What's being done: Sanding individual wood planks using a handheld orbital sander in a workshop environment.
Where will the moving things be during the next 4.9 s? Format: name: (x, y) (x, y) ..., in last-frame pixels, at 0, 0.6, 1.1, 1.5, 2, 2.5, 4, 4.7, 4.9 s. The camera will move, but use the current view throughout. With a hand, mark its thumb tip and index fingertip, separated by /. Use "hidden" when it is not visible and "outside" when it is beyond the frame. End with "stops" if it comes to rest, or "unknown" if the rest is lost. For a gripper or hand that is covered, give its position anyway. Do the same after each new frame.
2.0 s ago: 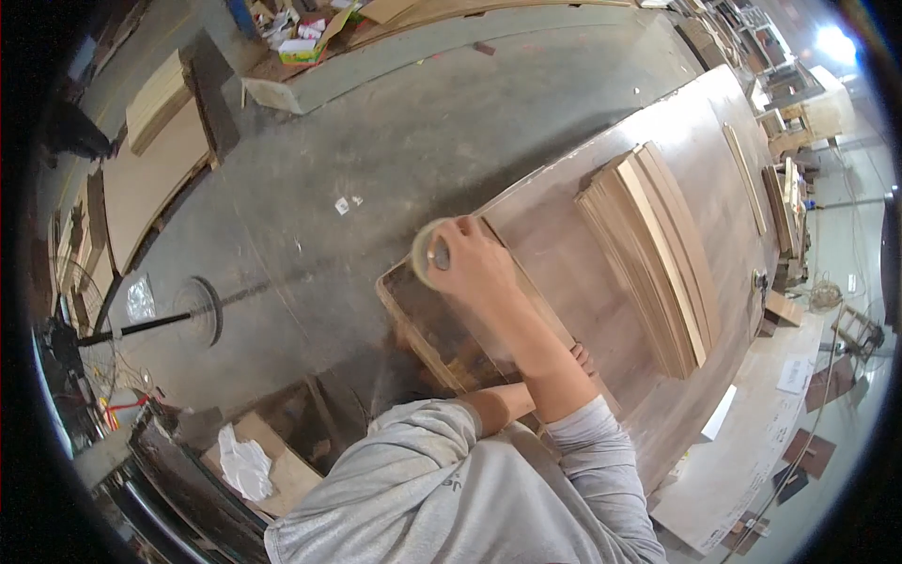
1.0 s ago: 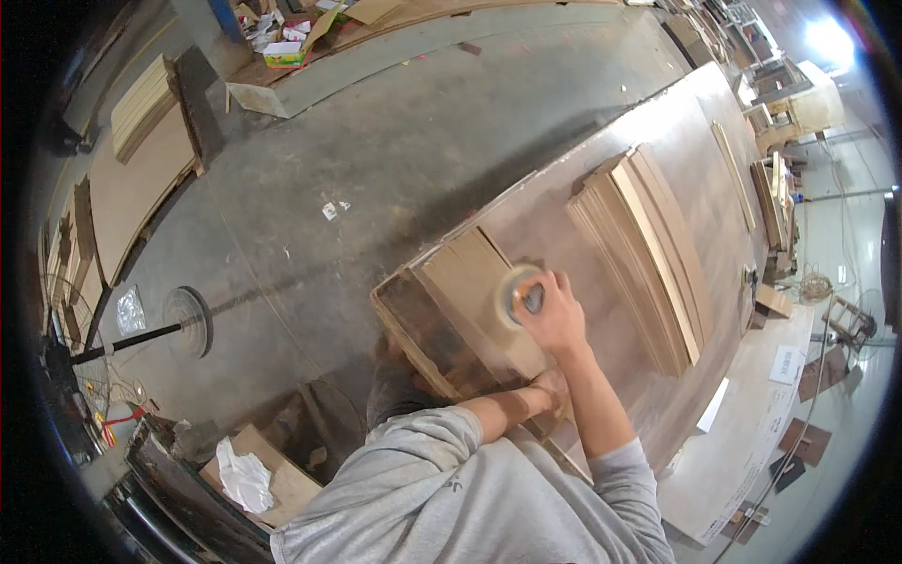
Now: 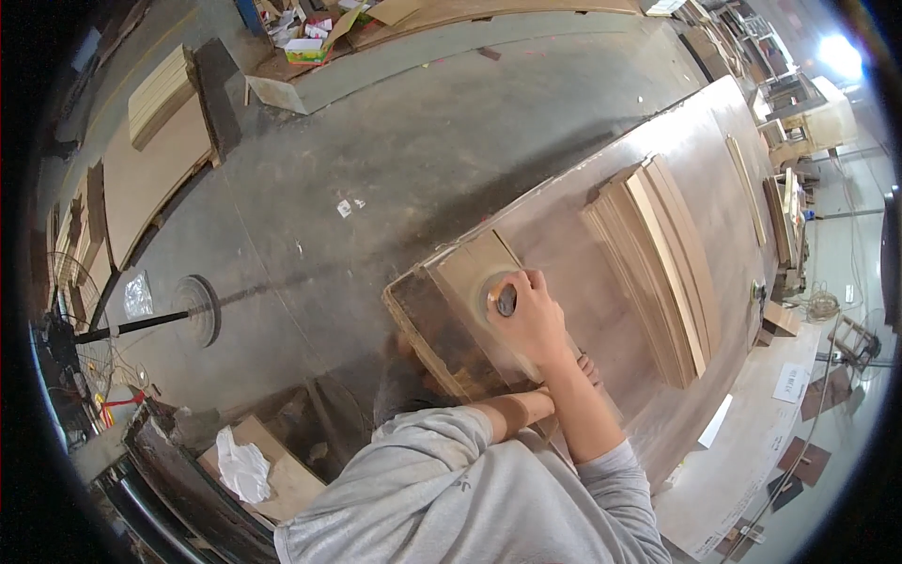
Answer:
orange and black orbital sander: (500, 300) (518, 316) (499, 300) (496, 255) (494, 306) (509, 306) (508, 294) (641, 422) (615, 444)
left hand: (580, 391)/(599, 374) (580, 394)/(596, 376) (580, 393)/(593, 376) (566, 379)/(584, 366) (580, 393)/(597, 375) (578, 391)/(595, 373) (571, 393)/(591, 371) (542, 402)/(585, 366) (537, 400)/(584, 363)
right hand: (488, 292)/(499, 278) (504, 324)/(518, 305) (491, 303)/(503, 284) (499, 257)/(513, 238) (487, 304)/(499, 287) (492, 308)/(504, 286) (503, 301)/(515, 282) (644, 417)/(655, 414) (623, 438)/(631, 441)

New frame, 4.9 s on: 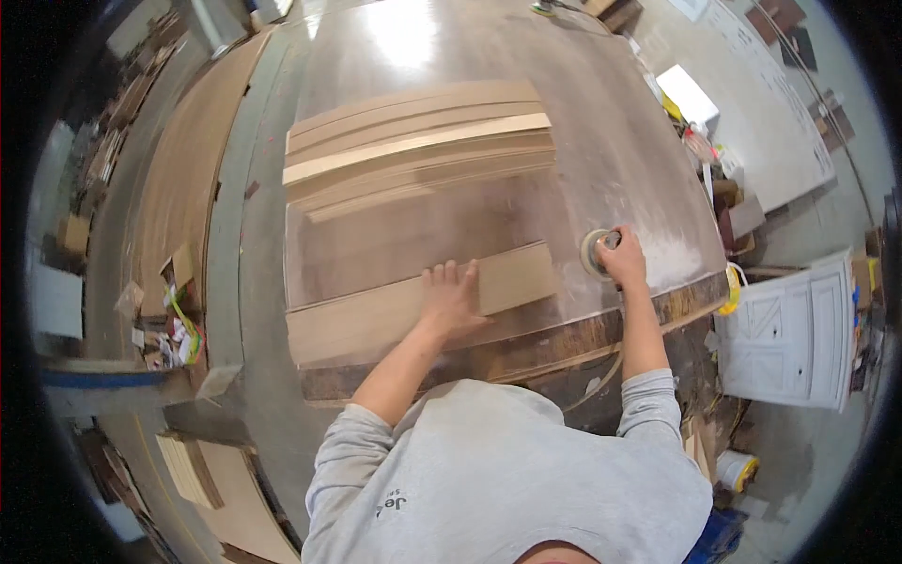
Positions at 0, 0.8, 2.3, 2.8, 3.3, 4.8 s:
orange and black orbital sander: (603, 251) (599, 254) (599, 254) (599, 254) (599, 254) (553, 278)
small stack of thin wood planks: (426, 305) (456, 187) (419, 306) (408, 304) (420, 299) (418, 308)
left hand: (487, 321)/(473, 258) (463, 271)/(409, 175) (340, 305)/(309, 290) (338, 312)/(312, 294) (396, 323)/(364, 279) (385, 349)/(367, 294)
right hand: (599, 239)/(614, 229) (502, 294)/(527, 221) (467, 320)/(435, 275) (474, 313)/(437, 267) (473, 309)/(436, 268) (559, 267)/(579, 250)

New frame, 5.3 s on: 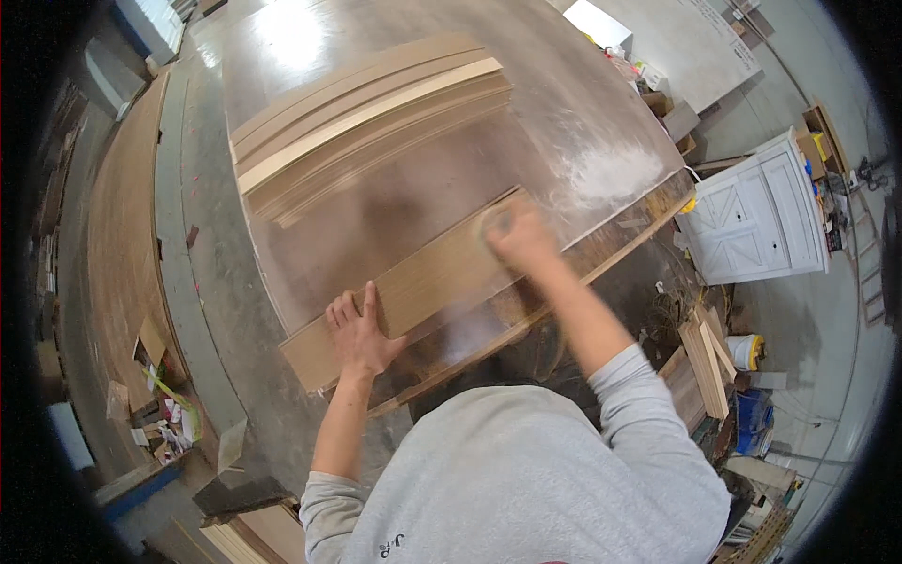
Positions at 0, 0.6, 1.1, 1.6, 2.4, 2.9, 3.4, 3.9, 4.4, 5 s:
orange and black orbital sander: (500, 230) (534, 223) (508, 203) (515, 206) (404, 273) (401, 273) (401, 293) (546, 216) (560, 235) (417, 260)
right hand: (494, 228)/(509, 208) (523, 221)/(537, 204) (500, 202)/(513, 179) (504, 200)/(518, 179) (407, 278)/(412, 244) (406, 274)/(406, 243) (407, 295)/(410, 264) (539, 211)/(551, 191) (555, 232)/(561, 208) (420, 261)/(421, 233)

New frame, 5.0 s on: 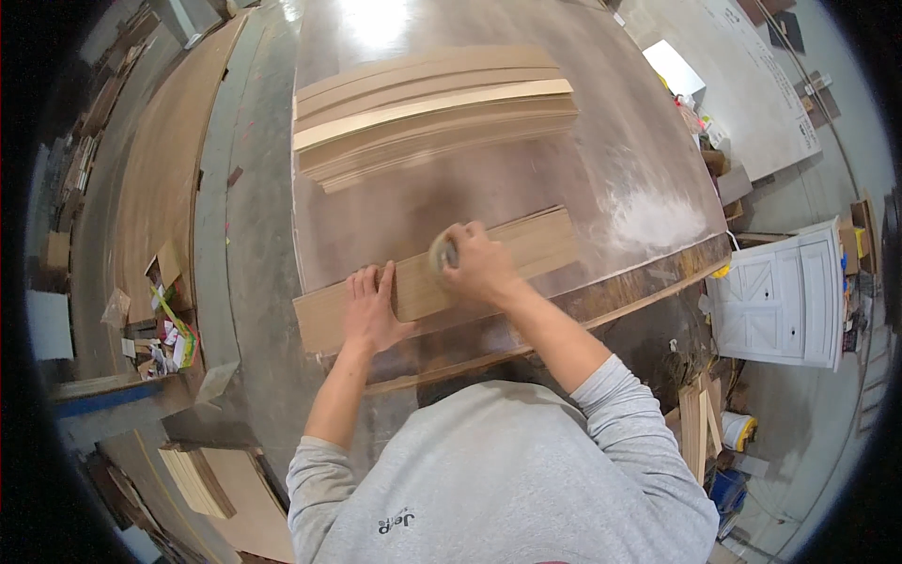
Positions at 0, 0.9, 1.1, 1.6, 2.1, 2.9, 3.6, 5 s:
orange and black orbital sander: (447, 255) (412, 262) (485, 235) (504, 254) (635, 236) (622, 209) (620, 201) (437, 259)
small stack of thin wood planks: (434, 281) (435, 278) (432, 280) (436, 278) (444, 276) (442, 284) (429, 282) (453, 263)
left hand: (416, 322)/(387, 260) (419, 316)/(393, 253) (421, 312)/(398, 250) (423, 314)/(396, 251) (417, 320)/(392, 259) (484, 301)/(470, 241) (541, 272)/(518, 216) (570, 251)/(553, 215)
right hand: (450, 257)/(457, 231) (418, 263)/(428, 232) (481, 232)/(495, 206) (501, 252)/(515, 229) (628, 224)/(643, 214) (544, 275)/(520, 227) (611, 185)/(621, 171) (439, 263)/(426, 245)

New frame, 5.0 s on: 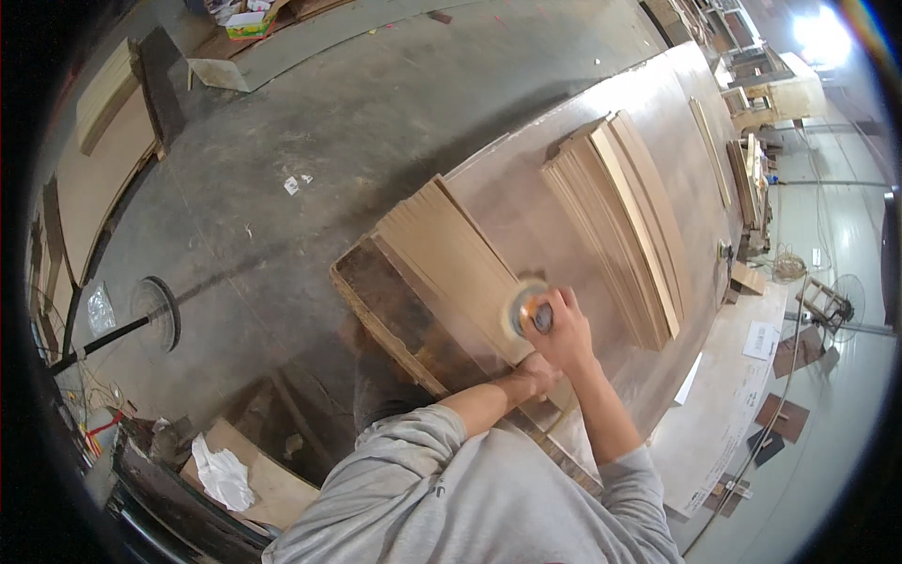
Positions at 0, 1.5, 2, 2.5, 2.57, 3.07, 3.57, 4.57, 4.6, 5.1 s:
orange and black orbital sander: (533, 313) (476, 301) (462, 283) (413, 209) (446, 190) (482, 200) (464, 192) (393, 236) (402, 247) (412, 229)
left hand: (543, 391)/(564, 362) (574, 350)/(583, 350) (559, 344)/(567, 354) (559, 341)/(568, 350) (559, 343)/(568, 351) (549, 362)/(555, 346) (564, 367)/(574, 350) (574, 360)/(585, 341) stops
right hand: (524, 313)/(536, 294) (466, 302)/(466, 280) (447, 282)/(452, 256) (426, 203)/(440, 179) (440, 193)/(455, 171) (477, 203)/(492, 185) (459, 193)/(475, 171) (402, 230)/(406, 203) (409, 242)/(411, 216) (417, 243)/(424, 215)

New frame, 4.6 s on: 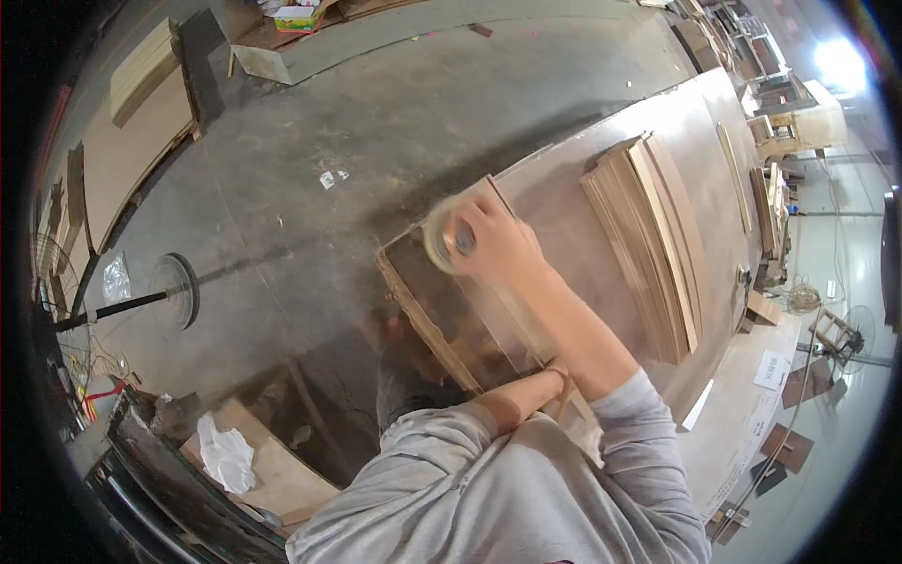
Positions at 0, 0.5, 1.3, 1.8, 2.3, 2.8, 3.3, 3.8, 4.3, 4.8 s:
orange and black orbital sander: (454, 235) (465, 219) (559, 328) (591, 291) (542, 314) (508, 290) (653, 359) (606, 428) (618, 435) (618, 435)
small stack of thin wood planks: (507, 299) (509, 297) (511, 290) (526, 289) (505, 287) (501, 297) (507, 296) (510, 305) (516, 303) (522, 309)
left hand: (593, 368)/(605, 350) (592, 370)/(604, 351) (577, 384)/(595, 363) (580, 378)/(593, 361) (580, 376)/(595, 359) (573, 377)/(592, 355) (553, 393)/(591, 354) (543, 391)/(588, 354) (539, 388)/(585, 351) (495, 335)/(548, 295)
right hand: (457, 233)/(461, 208) (464, 235)/(473, 208) (548, 332)/(560, 312) (549, 289)/(562, 267) (530, 321)/(539, 297) (498, 298)/(510, 274) (644, 358)/(661, 356) (603, 424)/(618, 426) (547, 403)/(589, 374) (555, 400)/(595, 368)

